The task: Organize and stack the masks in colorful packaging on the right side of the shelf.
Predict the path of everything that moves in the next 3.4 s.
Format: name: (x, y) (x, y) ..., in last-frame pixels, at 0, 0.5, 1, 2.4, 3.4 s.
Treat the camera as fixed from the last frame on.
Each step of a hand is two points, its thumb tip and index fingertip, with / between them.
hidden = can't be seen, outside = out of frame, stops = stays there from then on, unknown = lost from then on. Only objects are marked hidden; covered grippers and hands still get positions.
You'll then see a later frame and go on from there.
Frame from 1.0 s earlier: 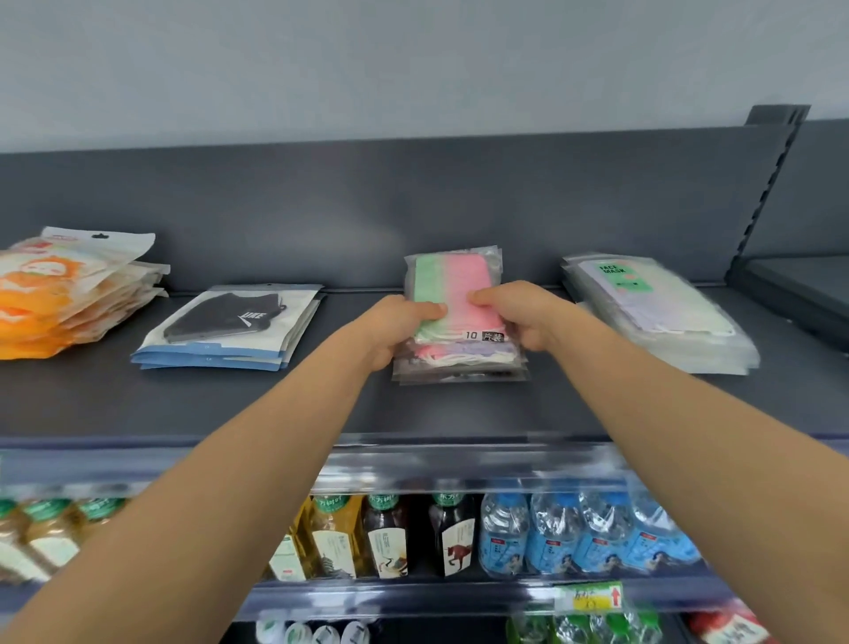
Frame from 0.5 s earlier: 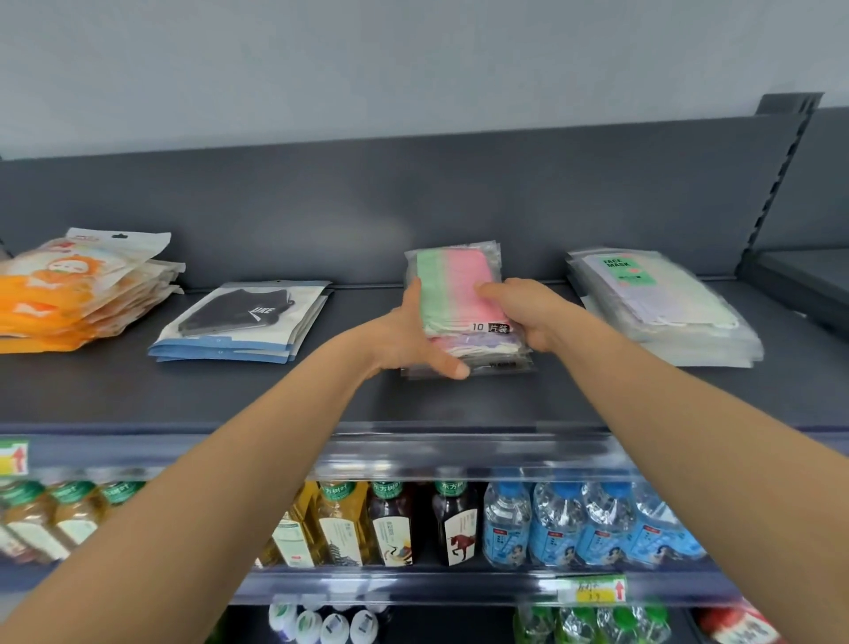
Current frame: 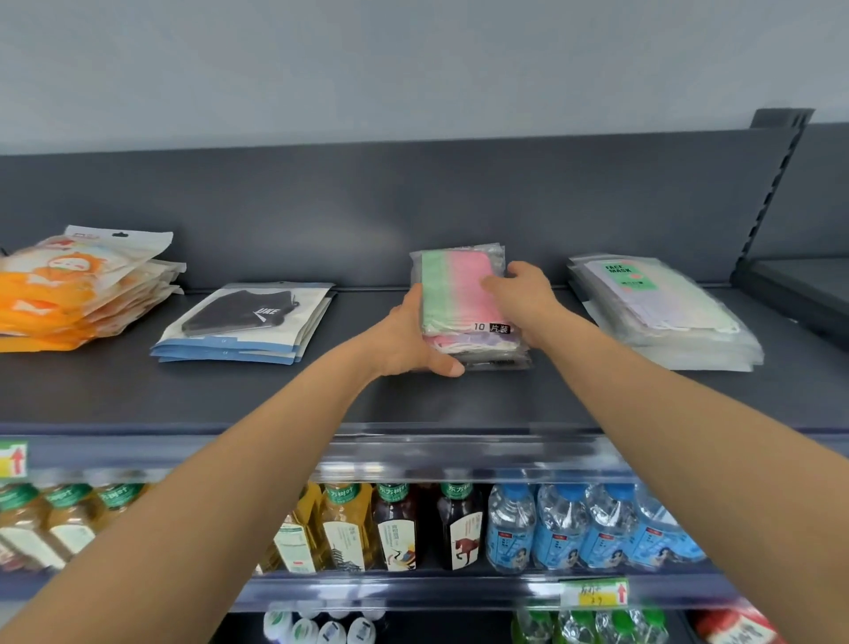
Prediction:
stack of pink and green mask packs: (464, 303) (500, 296) stops
stack of black masks in white and blue packs: (247, 320) (232, 320) (262, 318) (228, 321) (228, 321)
stack of orange and white mask packs: (77, 288) (77, 288) (77, 288) (77, 288) (130, 292)
left hand: (460, 369)/(424, 287) (205, 288)/(196, 285) (248, 312)/(236, 318) (57, 244)/(73, 225) outside/(10, 281)
right hand: (484, 278)/(489, 275) (277, 284)/(298, 287) (291, 310)/(319, 307) (147, 251)/(199, 247) (28, 259)/(80, 280)

